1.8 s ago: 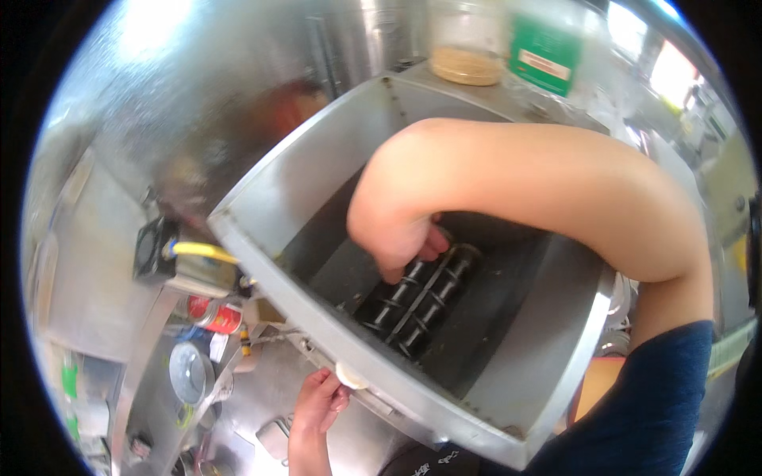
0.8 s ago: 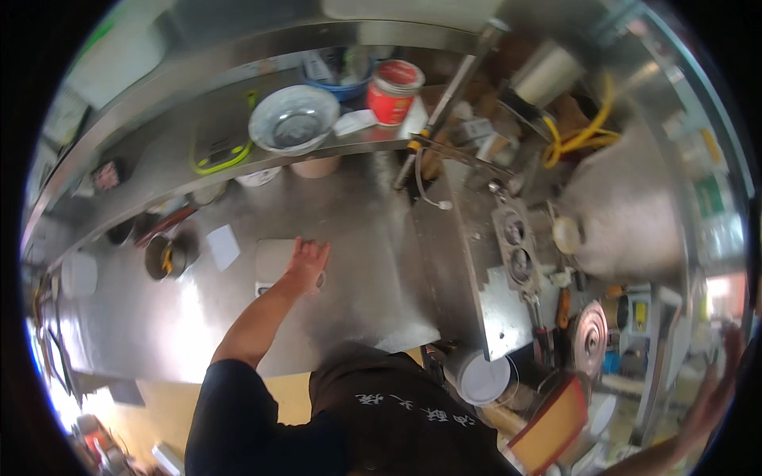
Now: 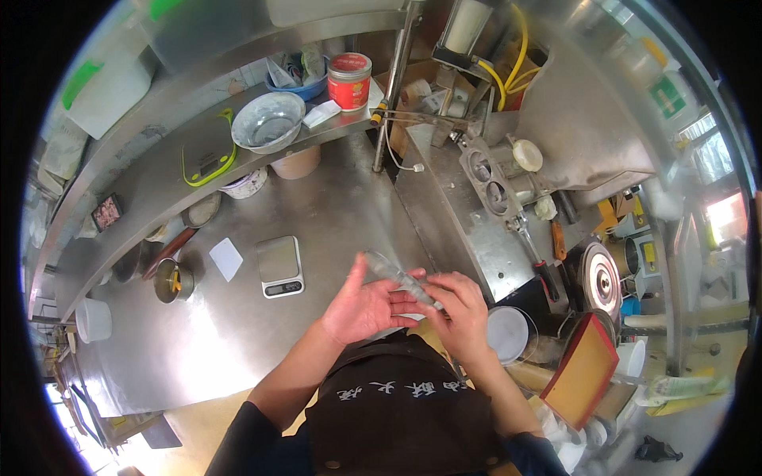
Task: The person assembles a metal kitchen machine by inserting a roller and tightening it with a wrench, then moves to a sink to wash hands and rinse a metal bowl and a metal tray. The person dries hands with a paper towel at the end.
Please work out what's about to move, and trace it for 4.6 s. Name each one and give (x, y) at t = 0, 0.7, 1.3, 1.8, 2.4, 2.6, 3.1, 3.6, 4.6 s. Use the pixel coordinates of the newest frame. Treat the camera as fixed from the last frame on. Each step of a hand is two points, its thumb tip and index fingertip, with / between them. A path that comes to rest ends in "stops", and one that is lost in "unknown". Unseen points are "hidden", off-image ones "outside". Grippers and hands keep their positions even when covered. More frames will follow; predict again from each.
figure-eight metal plate: (402, 280) (437, 261) (483, 185) (485, 183) (487, 183) (487, 185) (486, 184) hidden hidden
pneumatic cylinder assembly with yellow hoses: (466, 30) (466, 30) (466, 30) (466, 30) (466, 30) (466, 30) (466, 30) (440, 19) (402, 122)
left hand: (361, 252)/(424, 276) (431, 279)/(429, 259) (479, 202)/(477, 185) (480, 200)/(482, 182) (486, 225)/(484, 185) (488, 230)/(487, 188) (457, 109)/(424, 60) (464, 25)/(451, 4) (535, 65)/(500, 10)
right hand: (426, 304)/(430, 286) (449, 287)/(450, 282) (517, 294)/(527, 273) (517, 275)/(528, 253) (502, 212)/(522, 213) (504, 213)/(522, 214) (503, 228)/(533, 205) (526, 264)/(544, 252) (426, 209)/(395, 200)

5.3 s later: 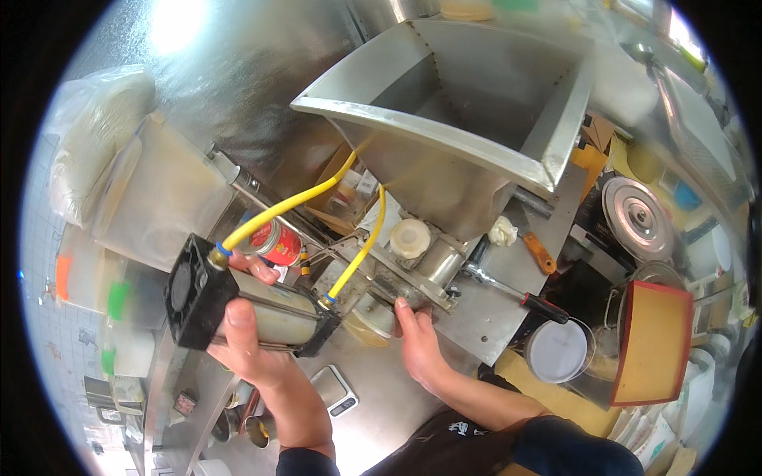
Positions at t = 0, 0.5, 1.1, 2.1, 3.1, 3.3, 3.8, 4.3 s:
pneumatic cylinder assembly with yellow hoses: (274, 313) (275, 330) (263, 319) (251, 274) (253, 266) (257, 265) (252, 272) hidden
left hand: (230, 305)/(219, 250) (245, 301)/(226, 258) (269, 278)/(220, 264) (285, 270)/(226, 254) (289, 263)/(228, 245) (291, 261)/(229, 243) (284, 267)/(228, 256) unknown
right hand: (404, 300)/(397, 298) (481, 289)/(473, 281) (455, 294)/(434, 278) (382, 237)/(371, 222) (378, 237)/(363, 220) (376, 236)/(360, 219) stops

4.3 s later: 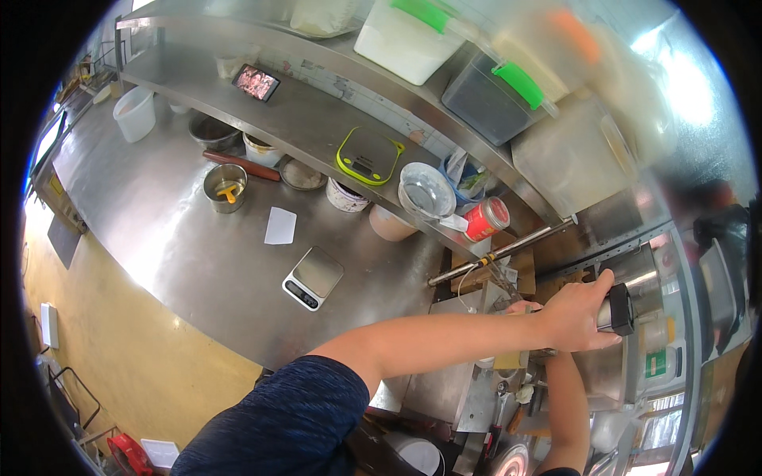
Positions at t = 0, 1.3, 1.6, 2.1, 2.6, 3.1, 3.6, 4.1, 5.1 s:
pneumatic cylinder assembly with yellow hoses: hidden (586, 314) (585, 317) (582, 319) stops
ratchet wrench with red and black handle: (493, 426) (493, 426) (493, 426) (493, 426) (493, 426) (493, 426) (493, 426) (517, 420) (504, 448)
right hand: (516, 316)/(522, 296) (514, 411)/(515, 404) (487, 392)/(485, 383) (493, 385)/(491, 380) (491, 387)/(492, 380) (489, 384)/(488, 378) (475, 396)/(469, 381) (498, 435)/(508, 432) (490, 472)/(496, 465)

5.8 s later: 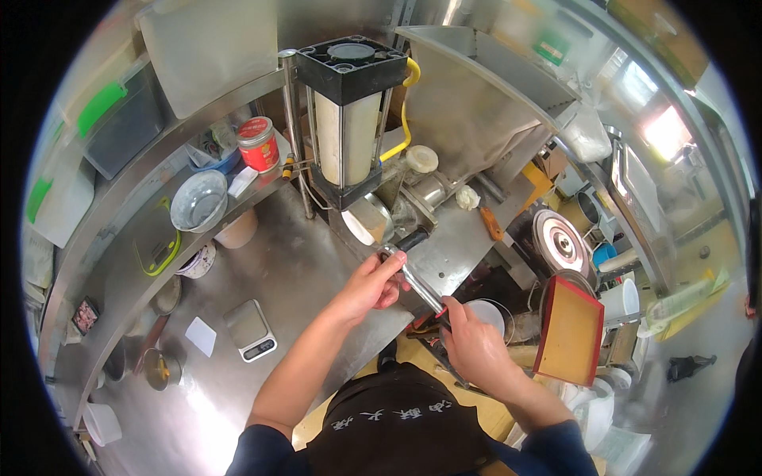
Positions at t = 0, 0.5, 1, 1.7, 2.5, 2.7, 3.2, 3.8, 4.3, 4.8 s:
ratchet wrench with red and black handle: (425, 290) (387, 279) (413, 309) (414, 309) (410, 310) (406, 304) (415, 305) (416, 304) (389, 290) (426, 310)
left hand: (400, 251)/(399, 267) (401, 276)/(377, 262) (394, 259)/(398, 277) (385, 252)/(397, 268) (372, 245)/(391, 266) (376, 247)/(396, 262) (409, 276)/(394, 273) (392, 263)/(401, 275) (398, 273)/(385, 268) (387, 256)/(408, 275)
right hand: (450, 334)/(452, 302) (361, 287)/(361, 279) (459, 310)/(450, 300) (395, 242)/(392, 256) (395, 237)/(389, 248) (396, 238)/(389, 254) (414, 346)/(421, 321) (419, 328)/(434, 314) (377, 296)/(385, 297) (430, 341)/(450, 329)

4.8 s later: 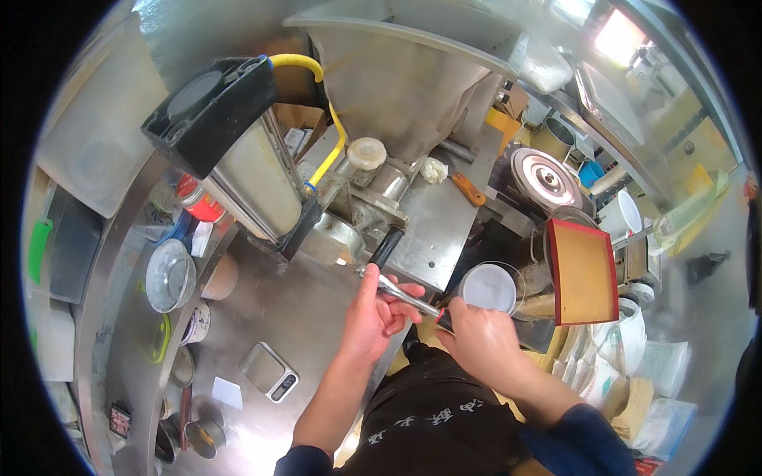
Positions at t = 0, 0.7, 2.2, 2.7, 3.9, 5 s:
ratchet wrench with red and black handle: (426, 308) (412, 308) (337, 307) (348, 262) (306, 259) (354, 261)
left hand: (366, 268)/(395, 280) (370, 269)/(386, 277) (282, 266)/(301, 277) (299, 207)/(315, 229) (289, 196)/(305, 184) (291, 201)/(321, 182)
right hand: (440, 339)/(457, 319) (417, 329)/(433, 320) (355, 329)/(366, 317) (361, 289)/(367, 275) (311, 264)/(314, 263) (374, 292)/(379, 280)

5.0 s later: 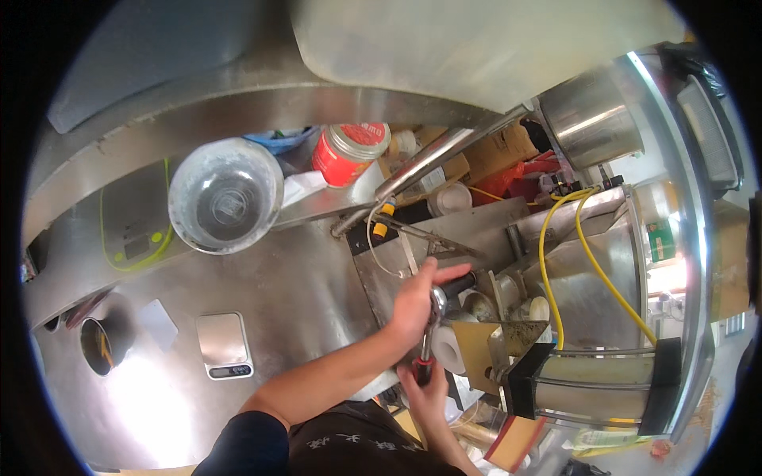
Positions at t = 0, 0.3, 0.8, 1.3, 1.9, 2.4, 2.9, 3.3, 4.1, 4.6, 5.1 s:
ratchet wrench with red and black handle: (426, 347) (421, 345) (440, 357) (425, 310) (431, 351) (418, 336) (403, 323) (440, 430) (503, 359) stops
left hand: (432, 261)/(466, 269) (435, 263)/(467, 270) (428, 263)/(464, 269) (441, 263)/(465, 276) (427, 264)/(467, 267) (426, 268)/(461, 283) (404, 254)/(440, 264) (388, 417)/(400, 389) (317, 450)/(328, 431) (351, 424)/(336, 399) (335, 426)/(332, 402)
right hand: (406, 370)/(414, 362) (396, 355)/(404, 355) (425, 393)/(432, 392) (376, 313)/(381, 318) (418, 381)/(428, 378) (394, 345)/(403, 333) (384, 332)/(390, 330) (436, 455)/(439, 444) (498, 411)/(492, 389) (493, 431)/(461, 418) (485, 454)/(473, 449)

